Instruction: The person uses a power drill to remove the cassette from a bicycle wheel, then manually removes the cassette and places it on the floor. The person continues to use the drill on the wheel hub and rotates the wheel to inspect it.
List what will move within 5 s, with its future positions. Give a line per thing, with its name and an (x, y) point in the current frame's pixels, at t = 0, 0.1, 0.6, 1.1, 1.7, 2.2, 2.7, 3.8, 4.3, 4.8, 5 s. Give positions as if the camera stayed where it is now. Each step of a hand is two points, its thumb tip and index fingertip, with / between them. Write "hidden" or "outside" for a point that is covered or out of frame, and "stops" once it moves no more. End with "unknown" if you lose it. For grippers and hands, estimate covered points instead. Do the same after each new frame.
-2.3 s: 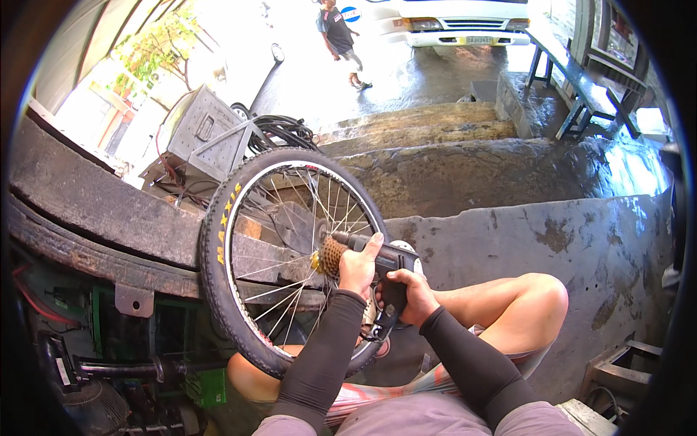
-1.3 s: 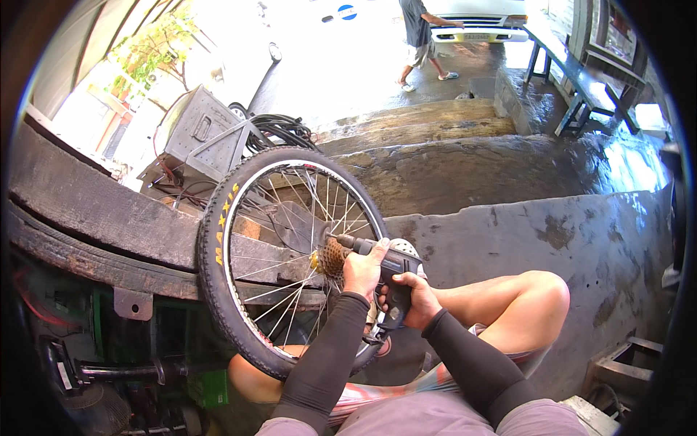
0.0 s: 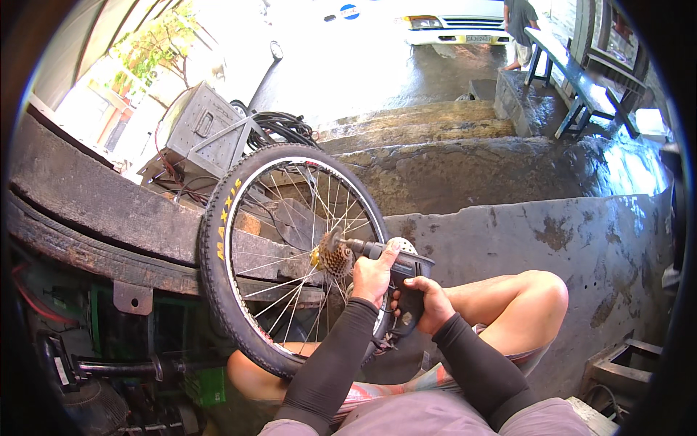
black corded power drill: (402, 270) (401, 273) (405, 270) (399, 269) (405, 263) (407, 266) (417, 275) (406, 259) (404, 256) stops
left hand: (394, 245)/(395, 257) (394, 245)/(396, 256) (395, 243)/(398, 253) (381, 246)/(387, 253) (391, 237)/(396, 247) (393, 239)/(399, 248) (395, 260)/(405, 270) (384, 237)/(391, 242) (386, 232)/(391, 238) (380, 231)/(386, 236) (381, 231)/(385, 236)
right hand: (406, 283)/(395, 286) (407, 282)/(394, 287) (410, 279)/(396, 284) (405, 279)/(396, 282) (412, 272)/(403, 277) (414, 273)/(406, 278) (423, 283)/(419, 283) (406, 268)/(403, 277) (402, 265)/(397, 267) (397, 264)/(390, 266) (396, 265)/(390, 267)

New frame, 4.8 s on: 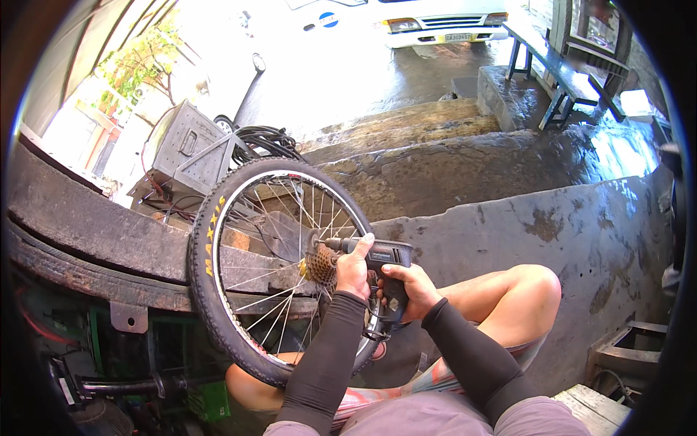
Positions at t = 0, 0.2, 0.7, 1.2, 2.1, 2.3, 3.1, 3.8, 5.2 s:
left hand: (366, 236)/(373, 241) (367, 236)/(372, 240) (361, 236)/(366, 241) (363, 237)/(368, 243) (383, 243)/(390, 249) (383, 243)/(390, 249) (377, 244)/(380, 249) (367, 240)/(371, 248) (363, 239)/(367, 245)
right hand: (385, 267)/(378, 270) (384, 268)/(378, 271) (379, 268)/(372, 273) (378, 269)/(370, 272) (396, 276)/(390, 281) (394, 278)/(386, 284) (389, 275)/(382, 281) (382, 272)/(376, 279) (379, 270)/(372, 274)

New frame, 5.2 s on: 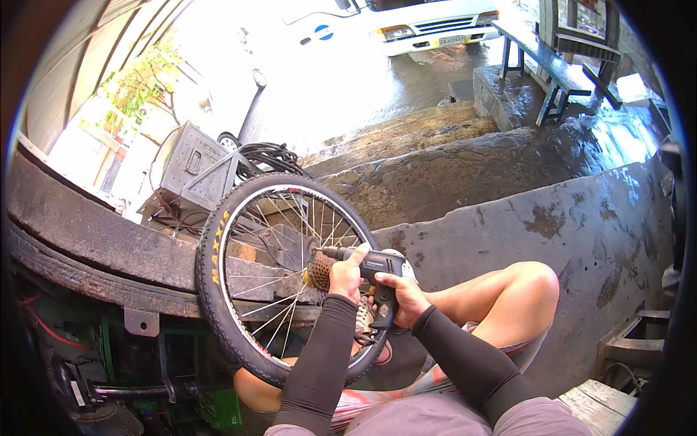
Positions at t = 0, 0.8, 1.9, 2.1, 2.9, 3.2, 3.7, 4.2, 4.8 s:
black corded power drill: (379, 269) (375, 270) (408, 237) (407, 243) (395, 268) (395, 268) (394, 264) (391, 266) (386, 265)
left hand: (362, 246)/(366, 252) (361, 246)/(364, 252) (312, 255)/(304, 250) (315, 277)/(302, 271) (375, 253)/(379, 254) (375, 253)/(385, 256) (374, 249)/(382, 253) (371, 250)/(382, 255) (366, 250)/(374, 255)
right hand: (377, 275)/(371, 279) (375, 276)/(369, 280) (410, 254)/(399, 249) (410, 259)/(400, 255) (397, 277)/(391, 277) (398, 276)/(393, 278) (397, 274)/(391, 276) (392, 274)/(386, 278) (386, 273)/(382, 273)

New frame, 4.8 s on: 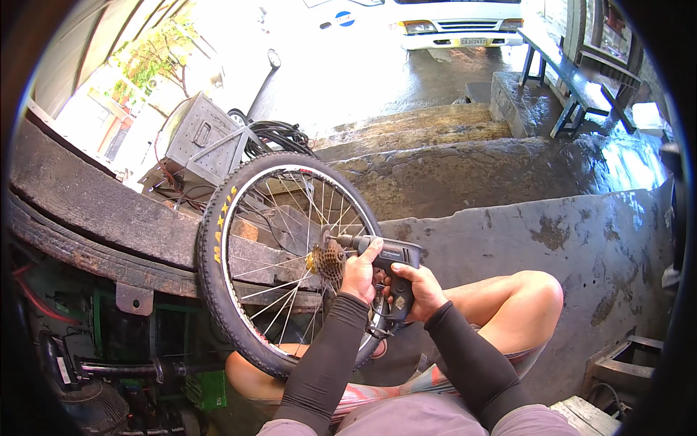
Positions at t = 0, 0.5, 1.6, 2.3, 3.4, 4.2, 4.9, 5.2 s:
black corded power drill: (394, 259) (390, 262) (389, 266) (395, 268) (402, 277) (394, 272) (395, 272) (396, 264)
left hand: (375, 241)/(383, 247) (369, 243)/(374, 249) (376, 246)/(376, 250) (381, 245)/(382, 250) (390, 257)/(392, 262) (378, 253)/(381, 255) (374, 257)/(379, 260) (378, 246)/(381, 250)
right hand: (395, 267)/(390, 267) (391, 269)/(384, 272) (389, 271)/(381, 277) (394, 272)/(387, 276) (403, 283)/(395, 289) (395, 278)/(389, 281) (397, 282)/(392, 283) (398, 271)/(393, 273)

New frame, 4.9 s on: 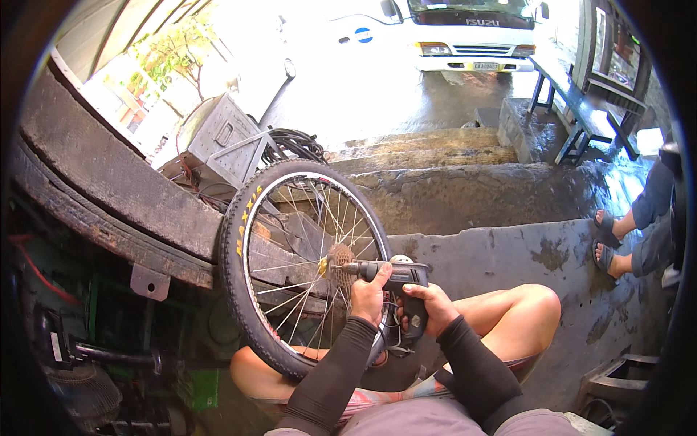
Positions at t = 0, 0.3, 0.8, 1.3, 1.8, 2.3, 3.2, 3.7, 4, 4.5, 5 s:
black corded power drill: (404, 280) (406, 272) (402, 270) (401, 273) (399, 270) (395, 274) (411, 277) (444, 250) (446, 249) (422, 264) (413, 276)
left hand: (386, 265)/(390, 268) (390, 255)/(392, 259) (389, 250)/(387, 258) (388, 251)/(386, 256) (385, 250)/(383, 256) (382, 253)/(381, 260) (399, 256)/(397, 265) (342, 239)/(336, 236) (321, 254)/(317, 248) (373, 290)/(362, 283) (401, 255)/(400, 259)
right hand: (406, 289)/(401, 291) (408, 279)/(402, 281) (403, 273)/(396, 282) (400, 274)/(392, 281) (396, 274)/(388, 278) (392, 279)/(383, 281) (408, 284)/(400, 285) (439, 263)/(429, 257) (444, 264)/(436, 259) (427, 274)/(416, 272) (420, 283)/(409, 289)

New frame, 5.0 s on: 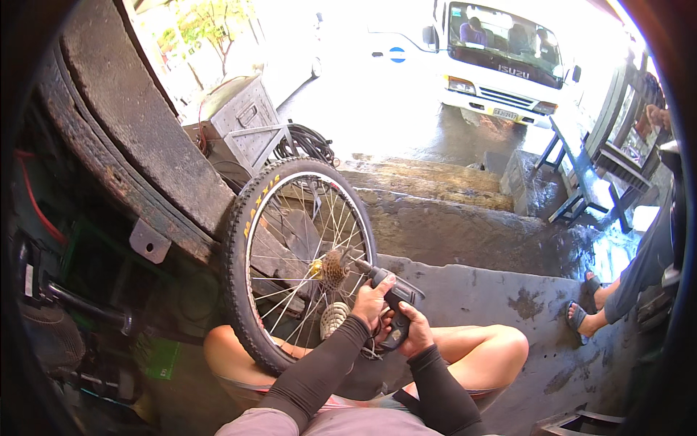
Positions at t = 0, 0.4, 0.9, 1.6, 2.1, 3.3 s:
black corded power drill: (397, 295) (399, 290) (396, 290) (389, 287) (389, 282) (449, 298)
left hand: (391, 273)/(388, 278) (391, 272)/(389, 273) (386, 271)/(386, 275) (381, 268)/(381, 273) (383, 263)/(382, 269) (276, 247)/(241, 215)
right hand: (403, 304)/(391, 307) (402, 299)/(392, 306) (399, 298)/(390, 306) (393, 293)/(383, 301) (391, 289)/(383, 296) (448, 328)/(442, 307)

